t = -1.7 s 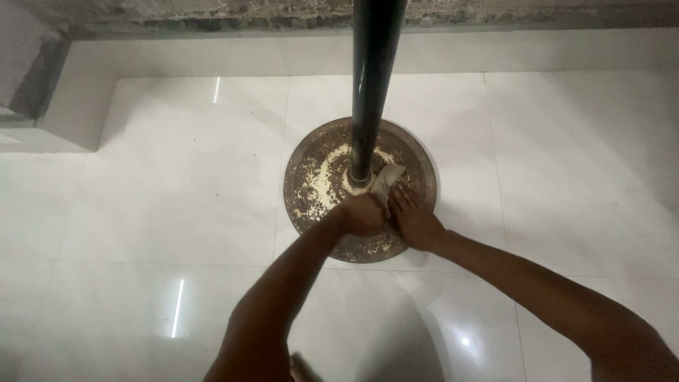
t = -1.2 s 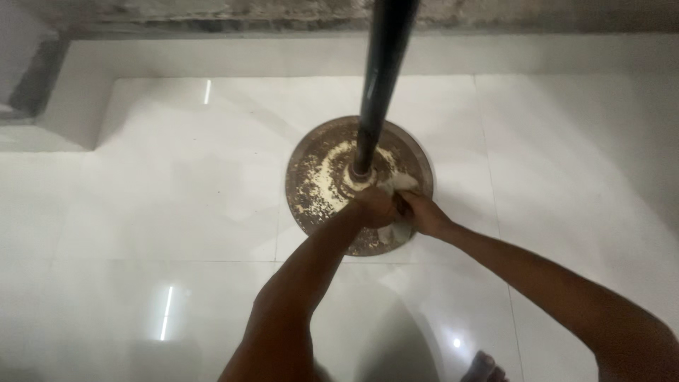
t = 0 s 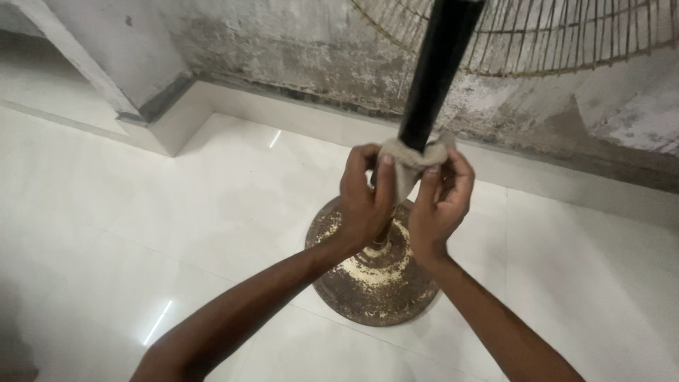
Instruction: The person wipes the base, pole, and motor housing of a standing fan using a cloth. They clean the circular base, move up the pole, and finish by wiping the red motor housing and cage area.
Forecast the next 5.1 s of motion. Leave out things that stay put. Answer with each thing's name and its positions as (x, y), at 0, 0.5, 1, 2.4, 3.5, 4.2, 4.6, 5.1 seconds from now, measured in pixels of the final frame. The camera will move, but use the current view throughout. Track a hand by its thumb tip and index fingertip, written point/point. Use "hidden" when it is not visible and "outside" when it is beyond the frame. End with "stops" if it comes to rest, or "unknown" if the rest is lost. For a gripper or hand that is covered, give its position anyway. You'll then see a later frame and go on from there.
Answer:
beige cleaning cloth: (412, 161) (424, 39) (433, 24) (398, 118) (393, 131) (377, 185) (374, 208) (378, 192)
left hand: (387, 157)/(386, 153) (412, 47)/(399, 4) (437, 58)/(410, 1) (407, 138)/(392, 99) (393, 153)/(375, 114) (378, 200)/(366, 169) (377, 218)/(368, 194) (381, 199)/(374, 180)
right hand: (432, 168)/(447, 149) (400, 79)/(476, 34) (401, 49)/(461, 12) (367, 126)/(402, 104) (374, 141)/(399, 123) (361, 189)/(389, 166) (362, 216)/(380, 196) (369, 195)/(388, 174)

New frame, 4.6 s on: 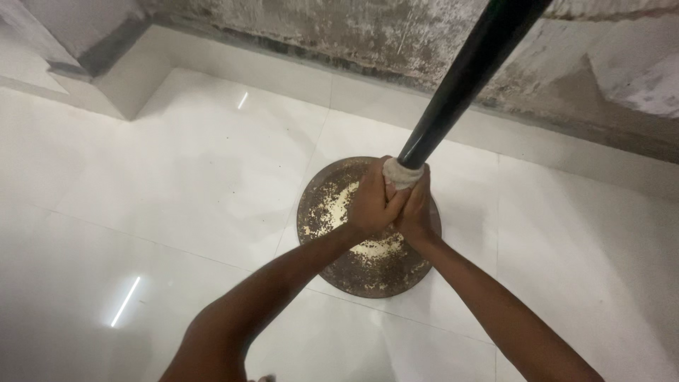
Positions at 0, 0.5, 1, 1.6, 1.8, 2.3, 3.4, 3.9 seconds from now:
beige cleaning cloth: (402, 175) (416, 157) (496, 33) (445, 114) (440, 119) (484, 121) (459, 108) (478, 119)
left hand: (408, 187)/(396, 159) (423, 166)/(409, 144) (506, 69)/(481, 22) (452, 137)/(425, 93) (451, 141)/(420, 93) (450, 127)/(439, 110) (457, 81)/(456, 52) (468, 122)/(465, 57)
right hand: (388, 183)/(407, 160) (405, 161)/(427, 137) (470, 53)/(501, 30) (422, 122)/(451, 95) (423, 130)/(452, 97) (485, 118)/(521, 80) (407, 165)/(467, 121) (499, 114)/(507, 111)

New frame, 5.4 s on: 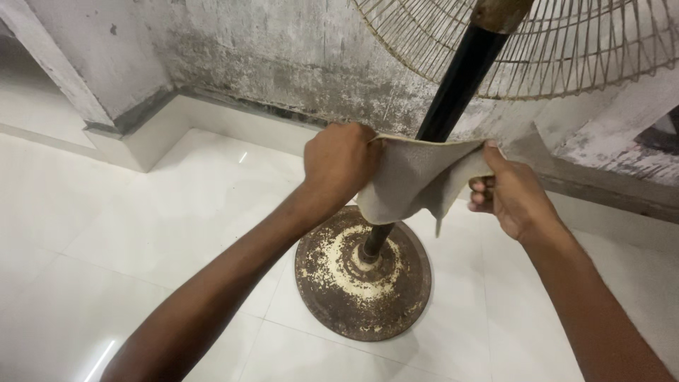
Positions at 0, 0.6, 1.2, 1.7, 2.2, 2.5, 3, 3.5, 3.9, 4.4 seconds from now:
beige cleaning cloth: (419, 175) (490, 42) (463, 72) (451, 115) (430, 146) (421, 166) (402, 193) (392, 215) (394, 214) (422, 187)
left hand: (376, 139)/(372, 147) (465, 79)/(442, 23) (469, 110)/(432, 55) (453, 143)/(431, 103) (437, 162)/(420, 127) (427, 180)/(412, 147) (405, 205)/(398, 172) (397, 222)/(390, 194) (402, 227)/(389, 200) (426, 201)/(405, 167)
right hand: (491, 142)/(475, 167) (455, 92)/(537, 50) (433, 109)/(454, 88) (398, 138)/(426, 123) (390, 173)/(409, 160) (386, 186)/(396, 177) (379, 202)/(385, 194) (371, 226)/(379, 215) (372, 222)/(380, 212) (379, 199)/(393, 185)

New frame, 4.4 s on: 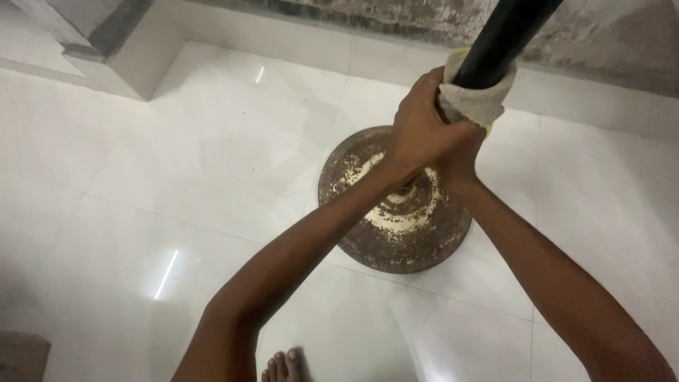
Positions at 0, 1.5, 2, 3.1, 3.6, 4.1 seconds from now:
beige cleaning cloth: (474, 100) (407, 178) (411, 204) (360, 242) (363, 249) (374, 257)
left hand: (482, 121)/(452, 71) (397, 184)/(390, 158) (351, 226)/(369, 204) (342, 246)/(338, 220) (344, 244)/(341, 233) (368, 225)/(361, 213)
right hand: (413, 119)/(432, 98) (393, 197)/(404, 175) (404, 222)/(413, 212) (354, 257)/(360, 249) (365, 274)/(378, 265) (393, 259)/(404, 252)

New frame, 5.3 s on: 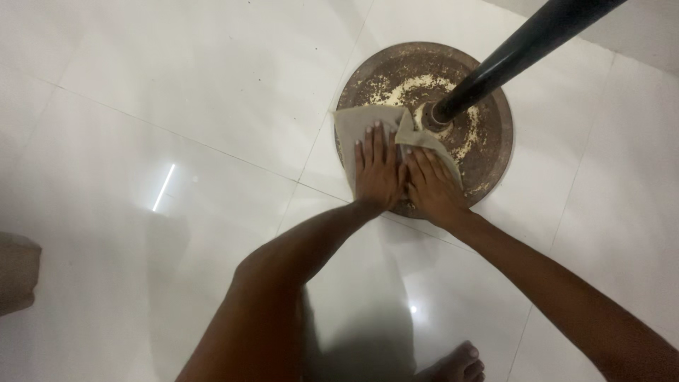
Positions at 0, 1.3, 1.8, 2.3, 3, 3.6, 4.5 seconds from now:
beige cleaning cloth: (390, 146) (372, 64) (367, 114) (405, 161) (495, 135) (513, 104) (466, 139)
left hand: (404, 159)/(390, 128) (371, 71)/(368, 49) (374, 128)/(365, 101) (413, 194)/(417, 165) (497, 157)/(509, 133) (522, 123)/(531, 98) (453, 184)/(472, 153)
right hand: (407, 183)/(411, 153) (370, 95)/(377, 67) (378, 155)/(383, 126) (413, 217)/(420, 191) (498, 157)/(517, 136) (525, 128)/(539, 107) (453, 165)/(482, 140)

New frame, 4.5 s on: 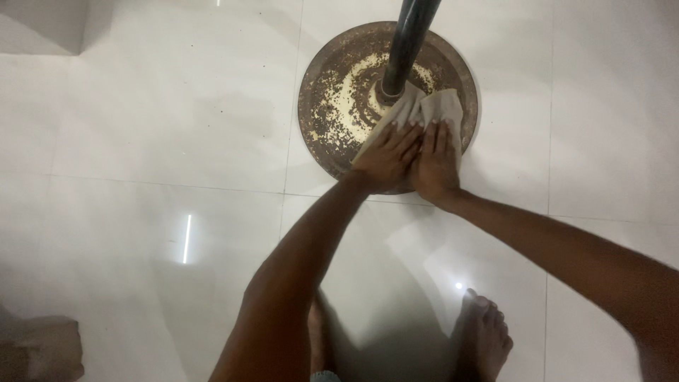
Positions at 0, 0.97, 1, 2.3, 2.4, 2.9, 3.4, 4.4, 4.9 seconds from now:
beige cleaning cloth: (416, 125) (430, 102) (431, 102) (421, 111) (418, 124) (370, 146) (337, 125) (364, 146) (365, 160)
left hand: (417, 172)/(425, 137) (386, 143)/(374, 106) (385, 143)/(374, 106) (375, 155)/(370, 121) (378, 171)/(376, 135) (382, 181)/(376, 141) (355, 138)/(341, 102) (383, 165)/(370, 127) (385, 187)/(371, 147)
right hand: (414, 153)/(432, 121) (400, 108)/(420, 79) (401, 108)/(421, 79) (406, 121)/(413, 89) (400, 139)/(405, 105) (350, 184)/(340, 136) (333, 156)/(321, 117) (356, 174)/(346, 138) (362, 193)/(349, 157)

